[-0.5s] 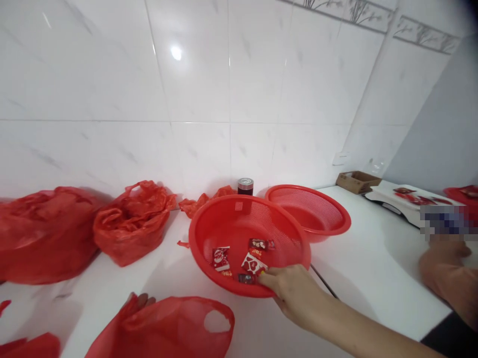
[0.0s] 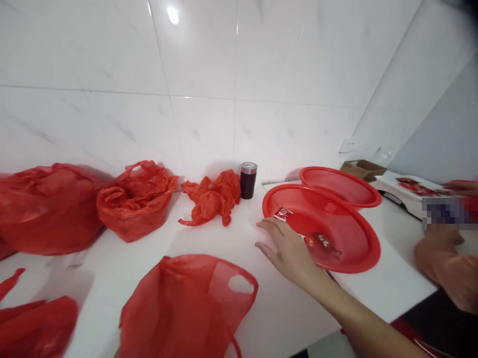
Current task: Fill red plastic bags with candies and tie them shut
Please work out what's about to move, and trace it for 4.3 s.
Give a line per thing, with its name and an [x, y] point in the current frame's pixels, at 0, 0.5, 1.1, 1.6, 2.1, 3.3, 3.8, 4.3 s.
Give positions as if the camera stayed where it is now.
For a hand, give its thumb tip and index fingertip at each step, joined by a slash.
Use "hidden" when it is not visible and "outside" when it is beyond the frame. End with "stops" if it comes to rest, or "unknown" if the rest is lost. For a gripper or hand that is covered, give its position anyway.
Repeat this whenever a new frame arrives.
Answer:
red plastic bag with handles: hidden [201, 293] [209, 277] [261, 304] [257, 300] [241, 304] [243, 315] [246, 327]
red candy packet: [282, 214] [282, 214] [282, 214] [280, 215] [277, 218] [259, 305] stops
white and red candy packet: [293, 239] [293, 239] [293, 239] [293, 239] [293, 239] [293, 239] [288, 240] [265, 233]
dark red candy packet: [323, 241] [323, 241] [323, 241] [323, 241] [323, 241] hidden hidden [290, 215]
right hand: [259, 246]/[255, 232] [236, 258]/[232, 259] [258, 265]/[236, 247] [278, 228]/[275, 208] [272, 226]/[271, 219] [291, 247]/[280, 229] [293, 241]/[288, 236] [283, 230]/[275, 218]

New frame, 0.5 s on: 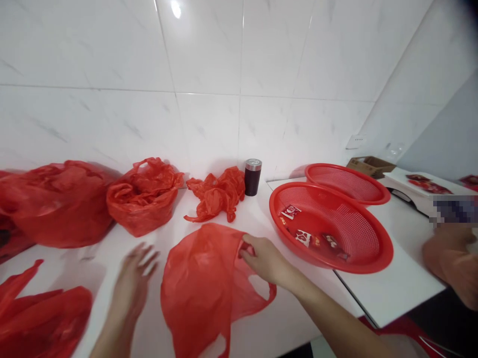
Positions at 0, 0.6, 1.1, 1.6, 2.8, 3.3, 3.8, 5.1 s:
red plastic bag with handles: [209, 286] [217, 271] [269, 298] [265, 294] [249, 298] [251, 308] [253, 320] [219, 312]
red candy packet: [291, 212] [291, 212] [286, 212] [282, 215] [266, 300] [266, 300] [266, 300] hidden
white and red candy packet: [303, 238] [303, 238] [303, 238] [303, 238] [303, 238] [294, 237] [273, 229] [230, 353]
dark red candy packet: [332, 242] [332, 242] [332, 242] [332, 242] hidden hidden [298, 212] hidden
left hand: [128, 249]/[135, 242] [163, 275]/[175, 257] [199, 286]/[208, 264] [208, 282]/[212, 264] [196, 290]/[197, 266] unknown
right hand: [243, 253]/[239, 254] [265, 261]/[243, 243] [284, 225]/[281, 205] [277, 223]/[276, 216] [297, 244]/[285, 226] [299, 238]/[294, 233] [291, 227]/[282, 215] [303, 253]/[298, 249]

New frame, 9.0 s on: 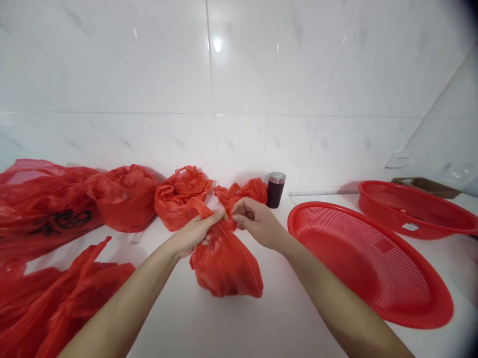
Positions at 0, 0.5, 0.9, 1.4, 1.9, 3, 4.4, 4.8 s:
red plastic bag with handles: [226, 261] [224, 256] [222, 261] [227, 275] [225, 273] [213, 276] [221, 279] [221, 279]
left hand: [226, 213]/[226, 225] [226, 216]/[222, 231] [234, 244]/[236, 247] [227, 242]/[230, 234] [216, 246]/[223, 240] [196, 247]/[196, 255] [201, 250]/[200, 261] [203, 254]/[199, 266]
right hand: [234, 216]/[234, 217] [245, 215]/[243, 217] [240, 223]/[229, 217] [234, 238]/[230, 238] [239, 244]/[247, 260] [235, 273]/[239, 267] [243, 269]/[236, 263] [242, 270]/[238, 269]

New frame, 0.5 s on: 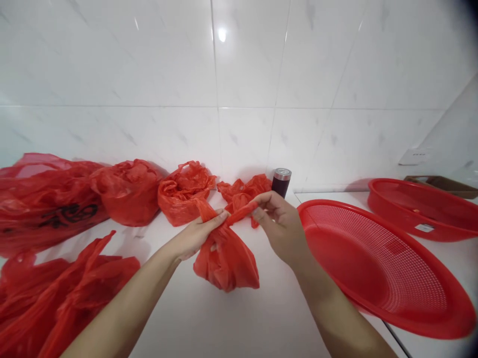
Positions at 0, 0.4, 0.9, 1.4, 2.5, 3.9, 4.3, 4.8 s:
red plastic bag with handles: [226, 255] [224, 259] [230, 273] [227, 271] [215, 272] [223, 275] [223, 275] [231, 273]
left hand: [229, 213]/[224, 228] [237, 243]/[239, 245] [230, 239]/[232, 232] [218, 243]/[225, 237] [198, 243]/[199, 251] [204, 246]/[203, 257] [205, 250]/[201, 261] [205, 260]/[202, 280]
right hand: [248, 213]/[246, 215] [243, 220]/[232, 214] [237, 236]/[232, 236] [242, 242]/[250, 258] [237, 270]/[241, 264] [246, 265]/[239, 259] [244, 266]/[240, 265] [258, 240]/[253, 250]

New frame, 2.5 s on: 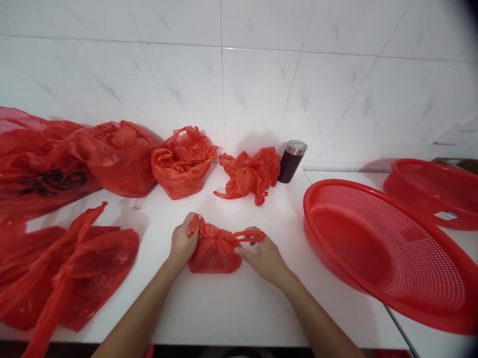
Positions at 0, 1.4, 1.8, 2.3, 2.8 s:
red plastic bag with handles: [215, 250] [224, 251] [224, 250] [233, 251] [238, 264]
left hand: [197, 220]/[198, 227] [204, 222]/[203, 232] [205, 226]/[201, 236] [205, 239]/[202, 257] [163, 249]/[170, 256]
right hand: [239, 249]/[243, 243] [248, 243]/[240, 236] [246, 244]/[242, 242] [263, 221]/[256, 229] [270, 227]/[270, 234]

